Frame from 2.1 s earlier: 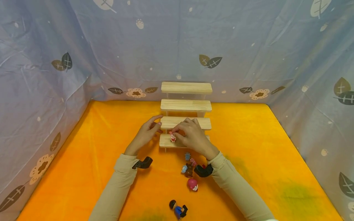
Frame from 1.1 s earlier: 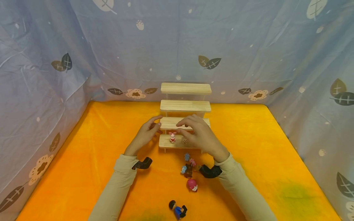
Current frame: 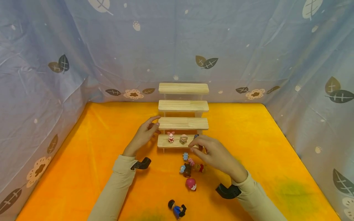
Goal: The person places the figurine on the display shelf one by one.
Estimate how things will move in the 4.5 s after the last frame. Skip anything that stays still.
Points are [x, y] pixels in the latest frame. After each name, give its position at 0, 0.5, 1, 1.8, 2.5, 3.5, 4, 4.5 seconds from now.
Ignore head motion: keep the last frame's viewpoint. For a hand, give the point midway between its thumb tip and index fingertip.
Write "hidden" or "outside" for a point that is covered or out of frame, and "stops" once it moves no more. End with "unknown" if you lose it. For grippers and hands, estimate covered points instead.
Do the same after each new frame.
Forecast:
yellow Winnie the Pooh figurine: [200, 168] [200, 168] [200, 168] [200, 168] [198, 167] [194, 152] [192, 142] [193, 131]
right hand: [191, 151] [197, 162] [197, 167] [199, 169] [198, 169] [193, 152] [192, 142] [193, 131]

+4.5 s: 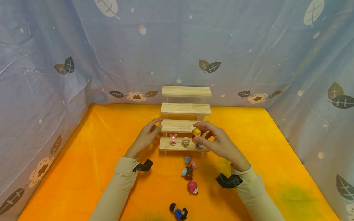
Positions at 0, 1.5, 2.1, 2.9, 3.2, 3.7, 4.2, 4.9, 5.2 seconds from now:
yellow Winnie the Pooh figurine: [196, 134] [206, 113] [209, 113] [204, 118] [203, 120] stops
right hand: [195, 134] [206, 111] [208, 111] [204, 116] [202, 118] [201, 119] [200, 119] [201, 117] [206, 113]

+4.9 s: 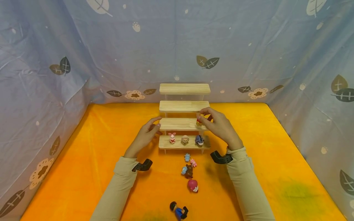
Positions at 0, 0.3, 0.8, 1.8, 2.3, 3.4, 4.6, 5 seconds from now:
small light blue figurine: [188, 158] [188, 158] [188, 158] [188, 158] [188, 158] hidden [181, 161] [180, 161]
right hand: [199, 115] [204, 111] [199, 117] [181, 151] [182, 161] [189, 163] [180, 163] [177, 164]

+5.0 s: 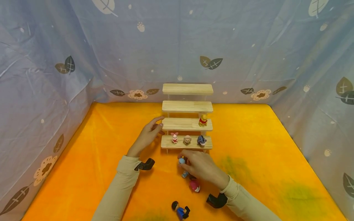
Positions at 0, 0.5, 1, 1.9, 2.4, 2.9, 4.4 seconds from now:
small light blue figurine: [182, 161] [184, 159] [183, 152] [188, 133] [193, 118] [195, 112] [191, 118]
right hand: [179, 163] [180, 160] [178, 155] [187, 134] [193, 119] [195, 111] [190, 118]

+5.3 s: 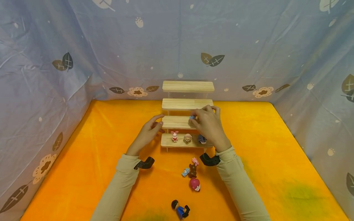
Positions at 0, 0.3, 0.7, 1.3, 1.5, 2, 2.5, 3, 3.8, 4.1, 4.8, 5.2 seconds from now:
right hand: [191, 119] [191, 120] [191, 120] [191, 119] [191, 119] [192, 118] [197, 115] [198, 134] [197, 152] [197, 155] [195, 166] [198, 167]

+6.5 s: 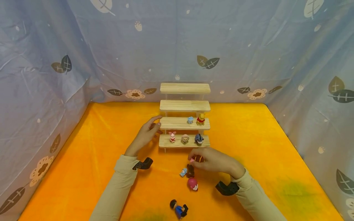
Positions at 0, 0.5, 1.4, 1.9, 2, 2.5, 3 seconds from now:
small pink figurine: [192, 160] [187, 156] [186, 133] [186, 116] [185, 114] [181, 110] [179, 113]
right hand: [191, 165] [186, 160] [186, 135] [185, 118] [185, 115] [180, 111] [178, 113]

